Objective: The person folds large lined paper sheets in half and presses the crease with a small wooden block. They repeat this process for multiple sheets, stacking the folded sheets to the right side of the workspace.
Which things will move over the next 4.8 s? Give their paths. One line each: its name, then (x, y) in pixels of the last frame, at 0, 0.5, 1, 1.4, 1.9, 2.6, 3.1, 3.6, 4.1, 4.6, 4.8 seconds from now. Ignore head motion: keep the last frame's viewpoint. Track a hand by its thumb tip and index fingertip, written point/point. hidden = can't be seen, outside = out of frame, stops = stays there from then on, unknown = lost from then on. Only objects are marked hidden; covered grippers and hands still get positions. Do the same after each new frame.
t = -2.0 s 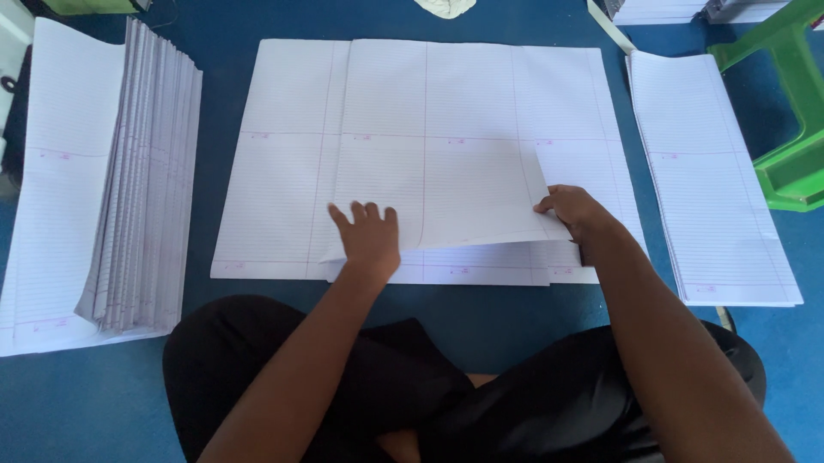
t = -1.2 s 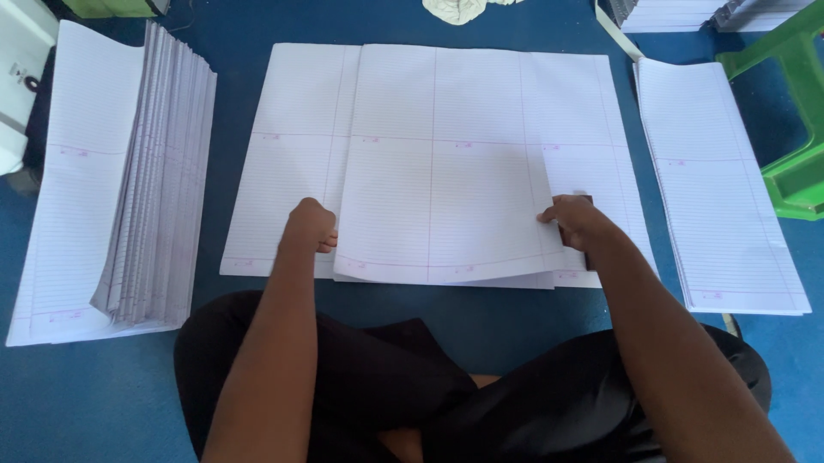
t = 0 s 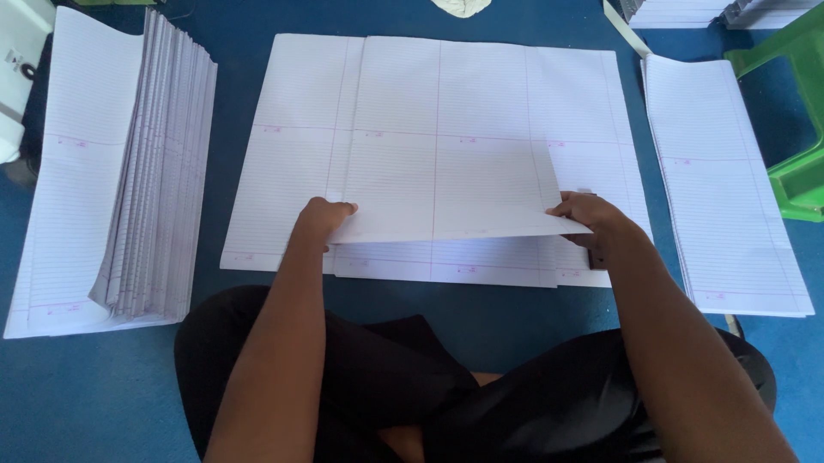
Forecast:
large lined paper sheet: (438, 148) (437, 154) (440, 155) (439, 155) (451, 154) (485, 153) (492, 154) (491, 155) (499, 149) (475, 144) (472, 142)
left hand: (354, 208)/(332, 218) (347, 204)/(345, 203) (356, 205)/(346, 195) (353, 196)/(352, 208) (366, 196)/(362, 200) (401, 198)/(397, 200) (409, 198)/(403, 204) (403, 202)/(398, 201) (430, 198)/(425, 201) (441, 173)/(440, 188) (439, 178)/(437, 184)
right hand: (550, 211)/(550, 204) (544, 207)/(549, 210) (534, 195)/(557, 196) (550, 202)/(557, 208) (568, 193)/(572, 204) (601, 176)/(606, 186) (587, 171)/(594, 180) (529, 180)/(536, 192) (480, 187)/(487, 197) (438, 186)/(449, 200) (431, 187)/(444, 201)

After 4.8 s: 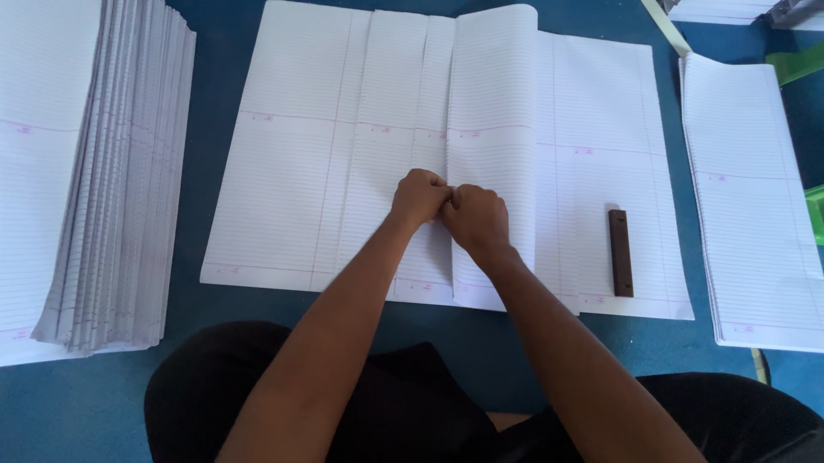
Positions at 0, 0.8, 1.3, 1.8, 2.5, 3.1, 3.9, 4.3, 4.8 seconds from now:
large lined paper sheet: (493, 152) (474, 154) (466, 154) stops
left hand: (451, 190)/(448, 196) (428, 193)/(419, 194) (416, 192)/(409, 196) (410, 192)/(400, 183) (406, 191)/(401, 186) (404, 189)/(400, 178) (404, 187)/(404, 183) (406, 188)/(405, 185) (421, 180)/(426, 166)
right hand: (443, 203)/(457, 220) (502, 194)/(528, 167) (493, 198)/(523, 168) (513, 168)/(524, 149) (504, 172)/(519, 145) (498, 174)/(515, 147) (492, 180)/(512, 150) stops

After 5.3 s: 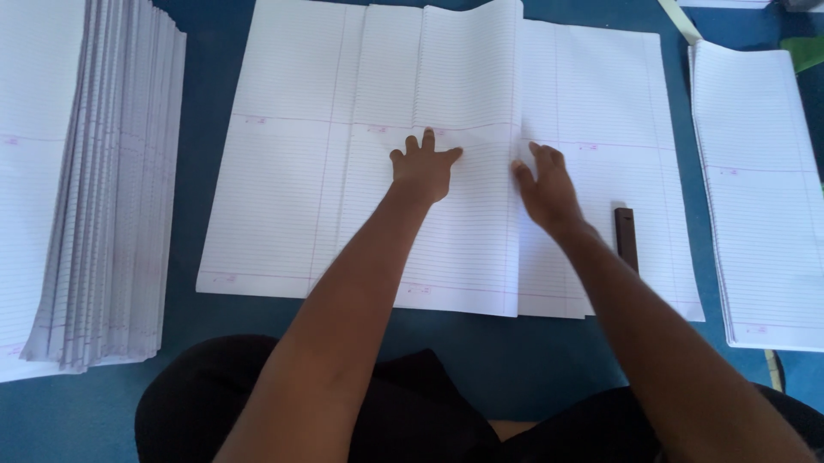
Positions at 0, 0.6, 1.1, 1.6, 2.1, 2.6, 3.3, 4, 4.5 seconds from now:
small dark wooden block: (627, 244) (627, 244) (626, 247) (583, 176) (509, 168) (522, 165) (527, 103) (528, 57) (522, 35)
left hand: (428, 175)/(459, 148) (436, 181)/(466, 154) (431, 186)/(463, 145) (433, 195)/(459, 144) (434, 194)/(460, 144) (435, 191)/(460, 145) (435, 186)/(460, 144) (435, 172)/(459, 144) (434, 171)/(456, 142)
right hand: (518, 165)/(536, 146) (601, 227)/(642, 222) (615, 252)/(627, 244) (574, 190)/(584, 170) (521, 184)/(501, 170) (536, 192)/(518, 166) (535, 128)/(523, 104) (536, 87)/(529, 63) (530, 63)/(528, 50)

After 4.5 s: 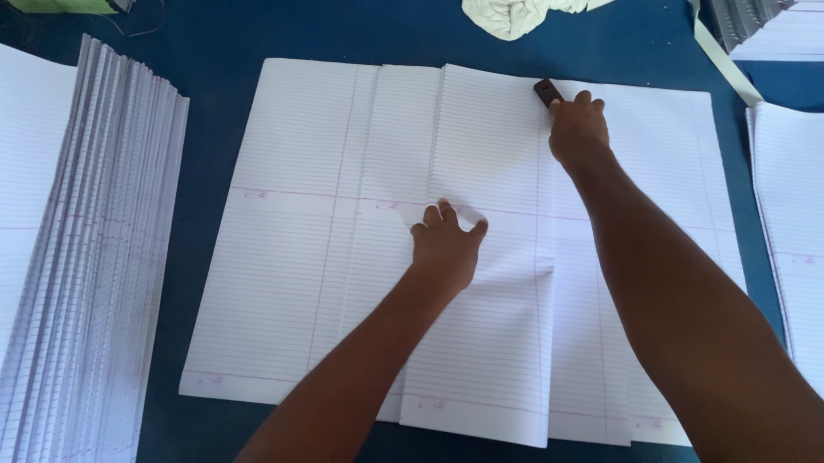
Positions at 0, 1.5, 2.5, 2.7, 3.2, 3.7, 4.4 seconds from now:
small dark wooden block: (556, 103) (566, 224) (587, 414) (589, 462) outside outside outside
left hand: (457, 255)/(482, 220) (453, 257)/(462, 229) (452, 256)/(453, 227) (453, 256)/(450, 226) (456, 271)/(442, 238) (454, 278)/(435, 241) (441, 323)/(420, 302)
right hand: (563, 127)/(560, 112) (578, 222)/(555, 189) (583, 329)/(545, 289) (579, 350)/(539, 314) (572, 402)/(534, 372) (569, 459)/(525, 423) (597, 420)/(572, 371)

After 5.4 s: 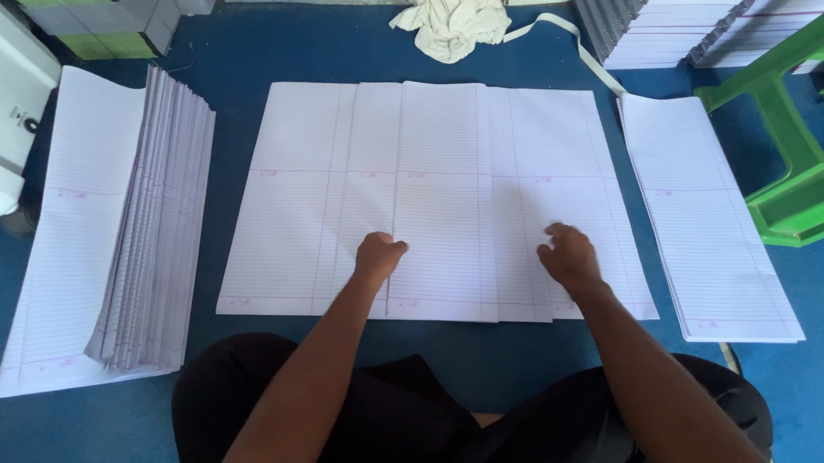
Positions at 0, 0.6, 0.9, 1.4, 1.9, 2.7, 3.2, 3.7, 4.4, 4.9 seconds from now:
large lined paper sheet: (443, 195) (454, 195) (465, 198) (505, 175) (592, 165) (709, 189) (710, 211) stops
left hand: (406, 245)/(393, 245) (416, 254)/(406, 246) (426, 259)/(418, 253) (436, 256)/(426, 253) (438, 254)/(427, 249) (437, 253)/(430, 255) (437, 250)/(432, 255) (437, 250)/(432, 255) (439, 259)/(428, 253) (439, 262)/(427, 252)
right hand: (541, 247)/(548, 228) (499, 235)/(501, 242) (503, 233)/(507, 235) (548, 206)/(554, 199) (636, 196)/(643, 189) (754, 229)/(759, 231) (752, 250)/(771, 249) (778, 256)/(799, 232) (675, 184)/(680, 179) (583, 239)/(579, 239)

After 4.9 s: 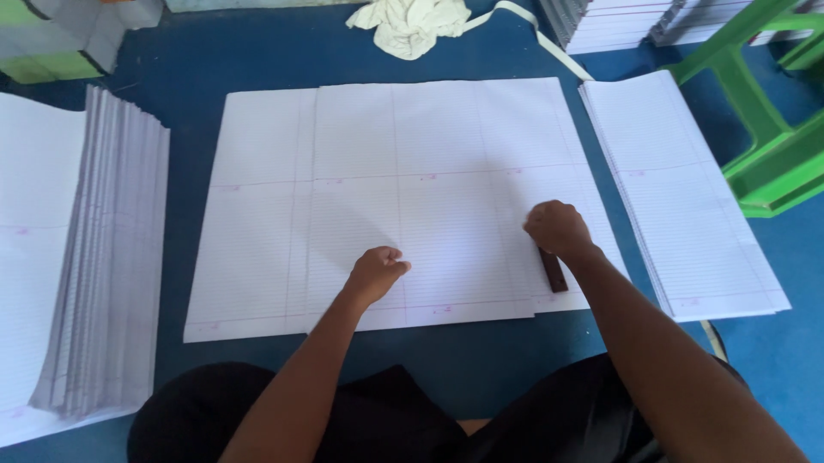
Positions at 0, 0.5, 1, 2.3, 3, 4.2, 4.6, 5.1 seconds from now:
large lined paper sheet: (402, 197) (402, 197) (398, 197) (399, 199) (401, 199) (406, 200) (411, 200) (439, 196)
left hand: (407, 265)/(396, 256) (320, 246)/(311, 244) (312, 257)/(308, 264) (317, 254)/(312, 258) (309, 242)/(303, 254) (314, 241)/(312, 247) (322, 243)/(320, 247) (353, 238)/(352, 243)
right hand: (547, 228)/(543, 228) (536, 243)/(549, 233) (530, 226)/(540, 215) (502, 228)/(505, 234) (499, 225)/(506, 231) (512, 230)/(522, 237) (519, 213)/(529, 220) (543, 198)/(553, 206)

